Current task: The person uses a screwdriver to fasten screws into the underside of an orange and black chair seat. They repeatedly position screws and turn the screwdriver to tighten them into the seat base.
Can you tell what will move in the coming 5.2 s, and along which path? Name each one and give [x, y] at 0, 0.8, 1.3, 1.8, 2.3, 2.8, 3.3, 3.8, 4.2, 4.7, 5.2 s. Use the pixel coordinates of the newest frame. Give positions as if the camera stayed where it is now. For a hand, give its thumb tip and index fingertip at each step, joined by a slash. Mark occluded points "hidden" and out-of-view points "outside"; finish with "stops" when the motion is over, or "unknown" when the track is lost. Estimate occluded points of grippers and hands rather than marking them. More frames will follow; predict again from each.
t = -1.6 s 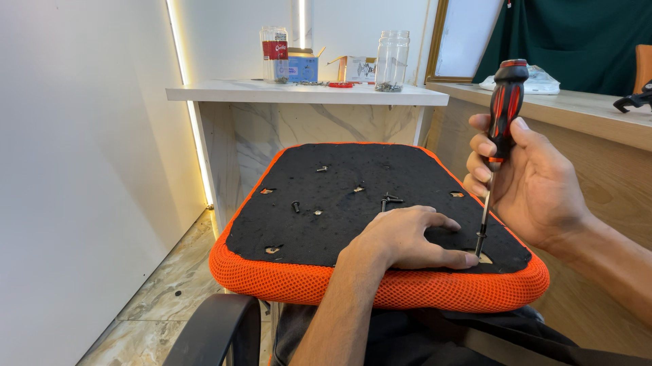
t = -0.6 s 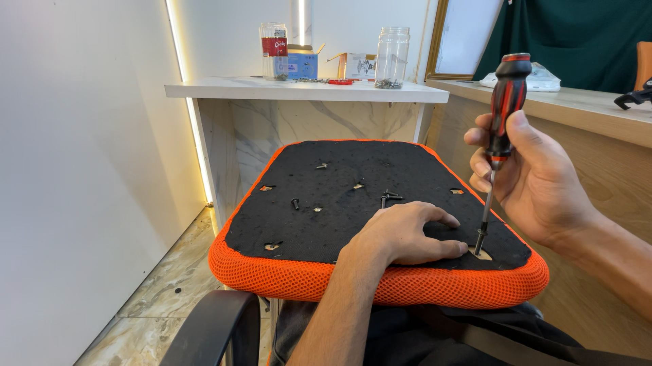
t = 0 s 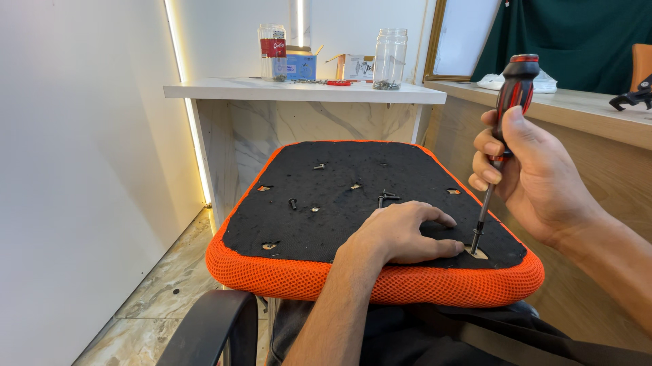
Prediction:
red and black screwdriver: [503, 140] [523, 143] [498, 142] [509, 143] [510, 142] [507, 141] [500, 142] [503, 140] [500, 141] [502, 143] [511, 141]
right hand: [518, 105]/[482, 122] [544, 128]/[508, 130] [489, 112]/[483, 131] [511, 107]/[493, 125] [520, 99]/[483, 112] [529, 96]/[478, 115] [530, 107]/[478, 119] [536, 103]/[480, 120] [534, 104]/[475, 120] [529, 109]/[485, 114] [542, 102]/[510, 114]

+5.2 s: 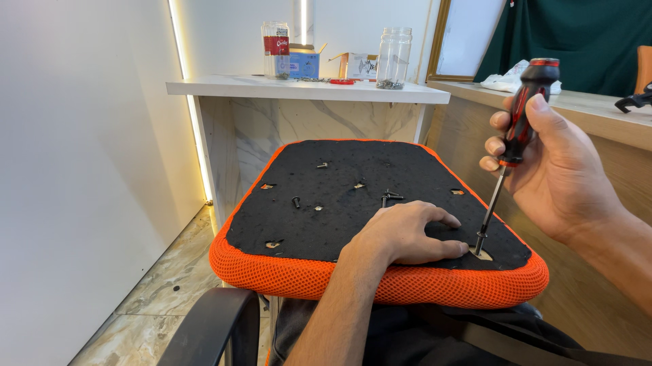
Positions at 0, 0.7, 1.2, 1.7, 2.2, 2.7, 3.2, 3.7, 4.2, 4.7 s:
red and black screwdriver: [517, 141] [524, 140] [524, 141] [522, 141] [522, 142] [523, 142] [528, 144] [530, 143] [527, 141] [524, 142]
right hand: [549, 103]/[516, 115] [598, 83]/[505, 91] [578, 88]/[507, 103] [568, 92]/[517, 107] [564, 91]/[521, 107] [562, 81]/[520, 111] [564, 78]/[523, 108] [568, 77]/[525, 107] [575, 73]/[512, 100] [580, 75]/[507, 90]

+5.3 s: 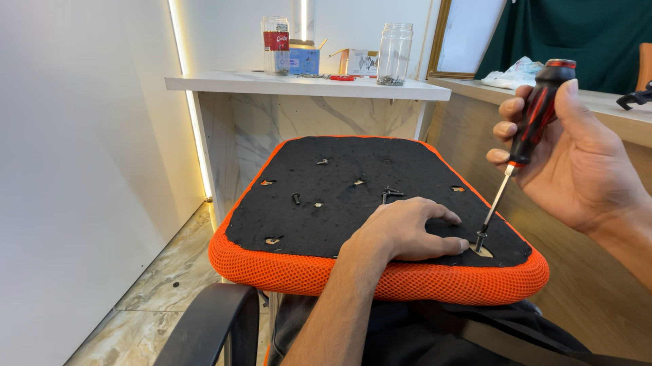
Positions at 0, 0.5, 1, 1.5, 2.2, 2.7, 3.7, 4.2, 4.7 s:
red and black screwdriver: [527, 140] [527, 141] [522, 142] [517, 146] [521, 144] [521, 143] [520, 144] [516, 144] [513, 144]
right hand: [579, 93]/[542, 94] [563, 83]/[522, 102] [547, 80]/[504, 105] [568, 87]/[496, 106] [532, 103]/[510, 109] [556, 84]/[511, 113] [584, 81]/[502, 101] [557, 82]/[491, 99] [555, 97]/[506, 113]

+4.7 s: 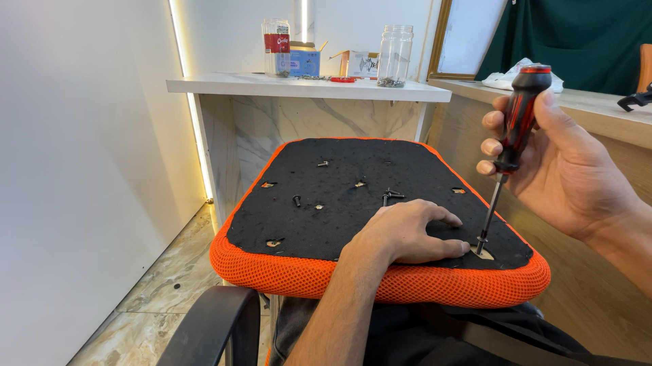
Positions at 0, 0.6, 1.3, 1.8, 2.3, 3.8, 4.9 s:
red and black screwdriver: [512, 145] [519, 146] [520, 146] [526, 147] [516, 146] [524, 148] [524, 149]
left hand: [463, 253]/[454, 229] [465, 253]/[454, 227] [472, 260]/[454, 222] [480, 265]/[449, 214] [482, 264]/[455, 225] stops
right hand: [553, 98]/[505, 114] [543, 91]/[505, 116] [565, 92]/[492, 114] [560, 86]/[506, 105] [551, 83]/[502, 109] [587, 84]/[504, 109] [600, 80]/[496, 108]

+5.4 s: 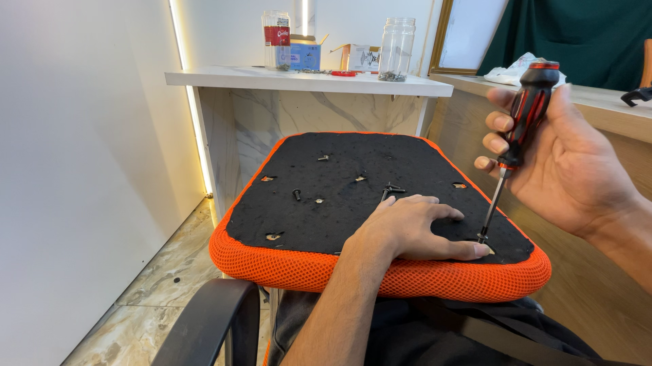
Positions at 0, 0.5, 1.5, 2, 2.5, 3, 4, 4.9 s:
red and black screwdriver: [517, 143] [513, 143] [513, 146] [515, 145] [521, 147] [523, 145] [530, 150] [516, 147]
right hand: [568, 83]/[494, 103] [551, 97]/[509, 108] [553, 95]/[502, 110] [554, 98]/[508, 112] [558, 107]/[525, 114] [556, 101]/[523, 106] [548, 101]/[525, 107] [555, 100]/[513, 110]

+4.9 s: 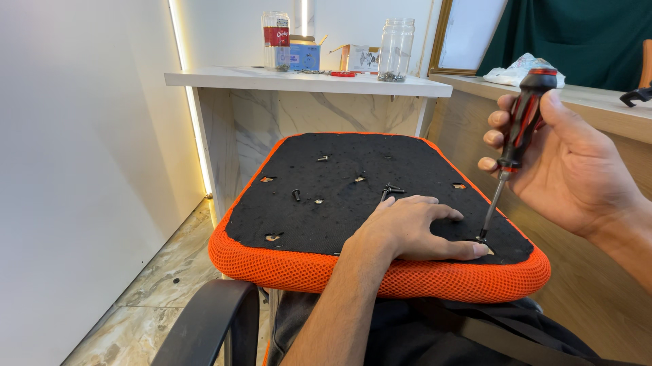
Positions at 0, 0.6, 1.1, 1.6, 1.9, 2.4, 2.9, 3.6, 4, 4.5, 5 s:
right hand: [554, 100]/[512, 111] [547, 95]/[513, 111] [556, 85]/[519, 110] [540, 92]/[507, 98] [551, 109]/[523, 111] [556, 99]/[520, 111] [536, 91]/[515, 108] [562, 100]/[514, 103] [564, 92]/[500, 104] [551, 107]/[512, 105] [551, 104]/[520, 108]

